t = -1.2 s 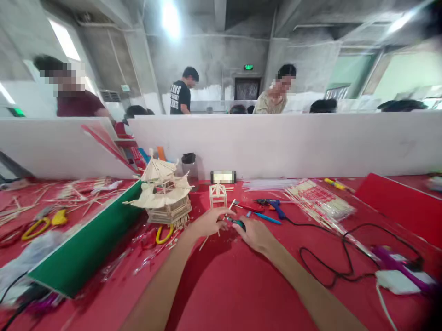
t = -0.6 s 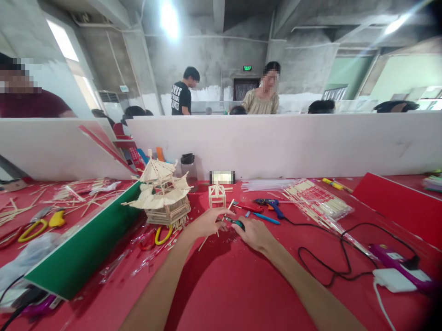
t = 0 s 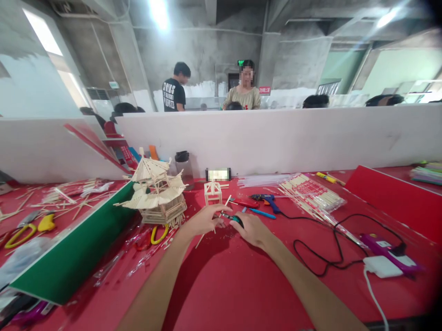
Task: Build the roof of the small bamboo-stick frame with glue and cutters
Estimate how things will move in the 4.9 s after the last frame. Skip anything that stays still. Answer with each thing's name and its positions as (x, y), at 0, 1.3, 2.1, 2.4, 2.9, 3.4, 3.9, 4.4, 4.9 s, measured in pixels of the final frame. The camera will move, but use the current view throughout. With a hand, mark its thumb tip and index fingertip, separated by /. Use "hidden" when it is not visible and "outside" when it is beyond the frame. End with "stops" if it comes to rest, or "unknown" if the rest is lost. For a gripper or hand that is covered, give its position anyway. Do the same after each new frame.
teal-handled cutters: (234, 219) (241, 220) hidden hidden (250, 234) stops
short bamboo stick: (227, 201) (225, 200) (230, 200) (230, 200) (234, 210) (230, 216) (229, 210) stops
left hand: (222, 222)/(233, 211) (224, 220)/(234, 209) (237, 214)/(240, 207) (230, 210)/(237, 206) (226, 219)/(227, 217) (232, 209)/(228, 215) (232, 212)/(229, 216) (224, 215)/(224, 217) (224, 216)/(224, 218)
right hand: (231, 221)/(233, 221) (237, 222)/(242, 221) (230, 223)/(236, 216) (231, 224)/(236, 215) (237, 218)/(236, 216) (231, 222)/(231, 222) (232, 219)/(229, 219) (261, 207)/(262, 207) (268, 202)/(269, 200)

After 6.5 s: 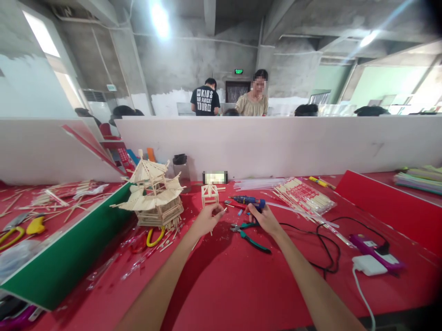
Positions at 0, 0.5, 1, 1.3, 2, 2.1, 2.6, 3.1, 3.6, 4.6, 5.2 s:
blue hot glue gun: (249, 202) (237, 198) (235, 198) (236, 198) (234, 198) (235, 198) (236, 197) (238, 203) stops
short bamboo stick: (223, 211) (221, 220) (222, 222) (223, 222) (223, 223) (223, 223) (218, 216) (215, 207) stops
left hand: (226, 211)/(223, 216) (221, 222)/(221, 223) (222, 224)/(221, 226) (222, 224)/(221, 226) (221, 226)/(222, 227) (222, 225)/(223, 227) (218, 219)/(217, 220) (216, 211)/(215, 212) stops
right hand: (249, 205)/(247, 213) (235, 199)/(236, 211) (234, 199)/(236, 212) (235, 200)/(237, 212) (233, 200)/(235, 211) (234, 200)/(235, 211) (235, 199)/(236, 211) (240, 203)/(240, 216) stops

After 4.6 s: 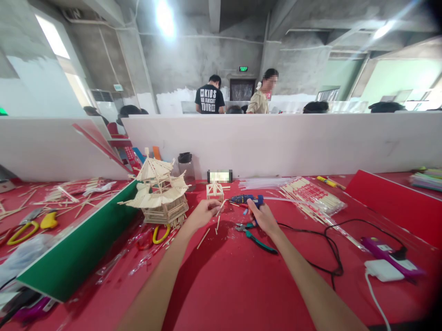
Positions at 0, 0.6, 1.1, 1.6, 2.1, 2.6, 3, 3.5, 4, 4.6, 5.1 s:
blue hot glue gun: (248, 200) (247, 201) (248, 201) (247, 202) (250, 199) (246, 201) (246, 202) (246, 202) (257, 198) (274, 191) (267, 200)
short bamboo stick: (222, 205) (222, 204) (222, 203) (223, 203) (222, 203) (217, 196) (218, 196) (218, 197) (218, 198) (224, 203) (222, 201)
left hand: (223, 208)/(223, 212) (222, 209)/(222, 210) (223, 209)/(219, 209) (223, 208)/(221, 208) (223, 206)/(222, 205) (219, 199)/(214, 197) (220, 199)/(215, 197) (220, 199)/(215, 197) (220, 200)/(217, 198) (227, 206)/(224, 207) (224, 201)/(221, 203)
right hand: (248, 199)/(250, 215) (247, 200)/(249, 216) (248, 200)/(250, 216) (246, 201)/(246, 215) (251, 198)/(248, 210) (247, 201)/(245, 213) (246, 200)/(245, 214) (245, 201)/(245, 215) (251, 211)/(252, 208) (267, 201)/(275, 207) (271, 200)/(263, 212)

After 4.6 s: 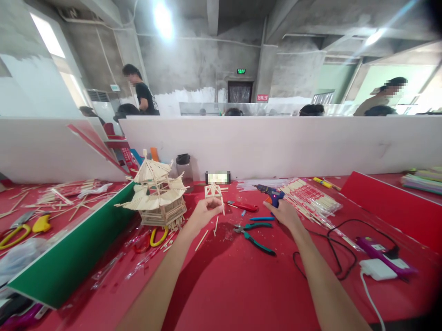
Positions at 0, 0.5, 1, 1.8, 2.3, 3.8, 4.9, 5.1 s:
blue hot glue gun: (271, 193) (265, 202) (267, 197) (267, 202) stops
short bamboo stick: (222, 205) (220, 203) (222, 206) (224, 206) (223, 205) (217, 187) stops
left hand: (226, 208)/(223, 209) (223, 203)/(219, 204) (225, 207)/(222, 208) (225, 206)/(223, 208) (227, 207)/(224, 210) (208, 203)/(206, 192) stops
right hand: (266, 203)/(273, 208) (269, 202)/(262, 213) (269, 201)/(271, 211) (267, 205)/(273, 208) (226, 205)/(228, 205) (219, 188)/(219, 188) stops

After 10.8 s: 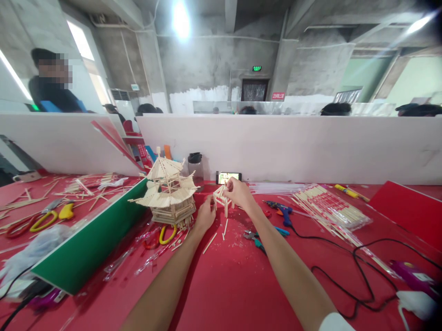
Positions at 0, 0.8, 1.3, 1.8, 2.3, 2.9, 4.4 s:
right hand: (226, 192)/(228, 189) (226, 192)/(229, 190) (225, 191)/(229, 189) (236, 189)/(232, 186) (235, 187)/(232, 188) (231, 192)/(233, 193) (256, 196)/(253, 195)

